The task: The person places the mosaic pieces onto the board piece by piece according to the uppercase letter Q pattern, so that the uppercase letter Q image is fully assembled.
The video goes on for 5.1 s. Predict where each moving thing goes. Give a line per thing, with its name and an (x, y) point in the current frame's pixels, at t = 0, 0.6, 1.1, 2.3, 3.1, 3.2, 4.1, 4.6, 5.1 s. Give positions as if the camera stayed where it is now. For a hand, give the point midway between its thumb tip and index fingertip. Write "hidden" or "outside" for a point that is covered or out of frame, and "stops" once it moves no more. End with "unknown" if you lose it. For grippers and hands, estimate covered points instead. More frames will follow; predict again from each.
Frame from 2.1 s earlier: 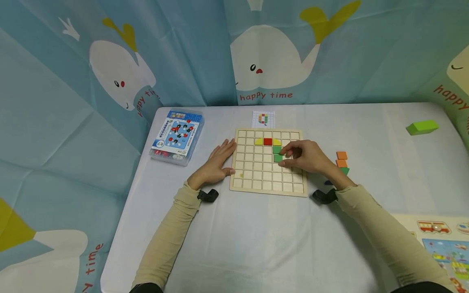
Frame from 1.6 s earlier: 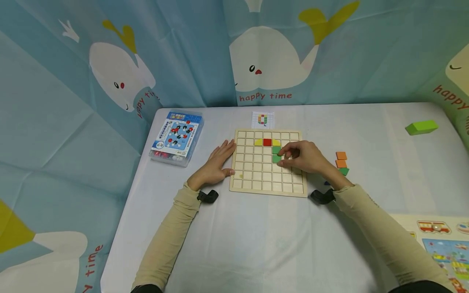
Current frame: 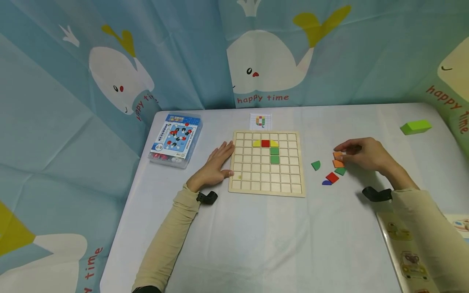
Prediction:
orange square tile: (338, 155) (339, 155) (341, 149) (308, 137) (278, 140) (275, 141) (261, 147) (259, 150) (257, 150)
right hand: (348, 154) (348, 155) (347, 149) (317, 137) (287, 139) (284, 140) (271, 148) stops

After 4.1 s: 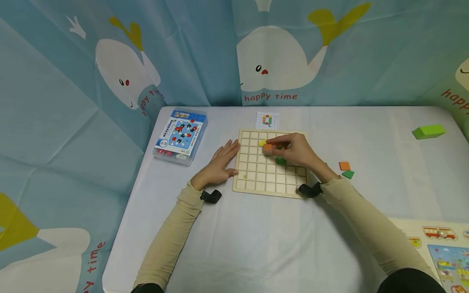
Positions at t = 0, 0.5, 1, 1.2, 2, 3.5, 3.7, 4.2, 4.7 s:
orange square tile: (344, 166) (344, 166) (344, 166) (344, 166) (344, 166) (346, 166) (347, 165) (343, 157) (327, 156)
right hand: (278, 148) (274, 150) (275, 150) (275, 150) (276, 151) (353, 167) (354, 167) (348, 156) (336, 155)

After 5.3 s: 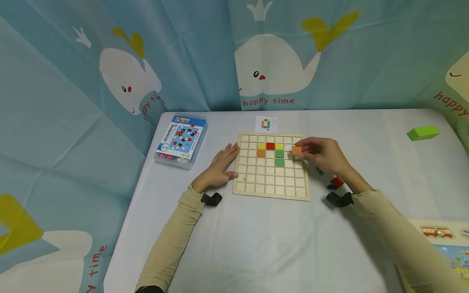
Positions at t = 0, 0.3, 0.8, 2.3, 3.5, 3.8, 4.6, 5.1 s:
orange square tile: (297, 151) (284, 151) (268, 157) (261, 162) stops
green quarter-circle tile: (320, 170) (320, 170) (320, 170) (320, 170) (320, 170) (320, 170) (322, 167) (320, 159)
right hand: (307, 151) (294, 152) (279, 158) (272, 162) (314, 158) (326, 165) (332, 169) (327, 162)

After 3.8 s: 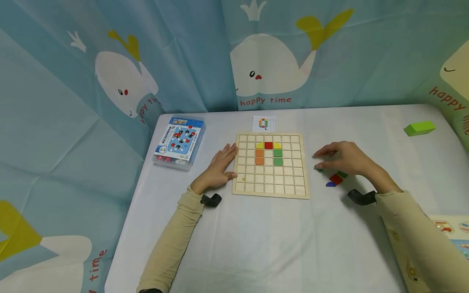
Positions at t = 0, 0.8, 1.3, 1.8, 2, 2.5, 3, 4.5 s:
green quarter-circle tile: (320, 168) (320, 165) (318, 157) (307, 155) (305, 153) (295, 151) (276, 153) (260, 168)
right hand: (324, 163) (330, 167) (325, 160) (317, 157) (316, 154) (305, 152) (286, 155) (268, 171)

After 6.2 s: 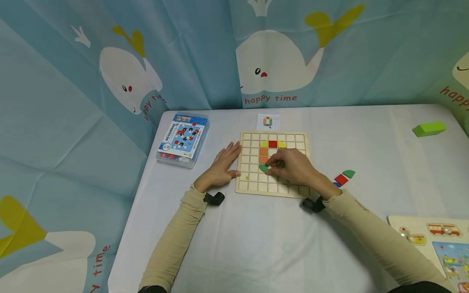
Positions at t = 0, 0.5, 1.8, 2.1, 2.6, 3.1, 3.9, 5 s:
red square tile: (341, 179) hidden (343, 180) (342, 178) (334, 169) (317, 166) (297, 164) (274, 169)
right hand: (276, 170) (301, 162) (353, 183) (355, 178) (344, 167) (328, 167) (308, 166) (286, 172)

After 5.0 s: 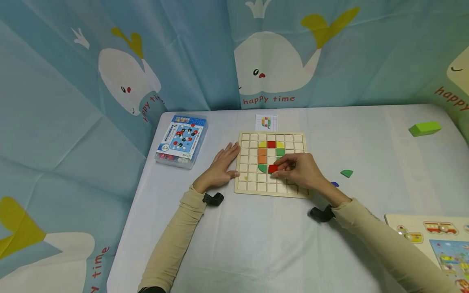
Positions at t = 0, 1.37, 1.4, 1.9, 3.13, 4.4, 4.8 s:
green quarter-circle tile: (347, 173) (347, 173) (347, 173) hidden (348, 173) (332, 162) (324, 160)
right hand: (285, 172) (283, 171) (284, 171) (313, 167) (356, 176) (340, 165) (330, 164)

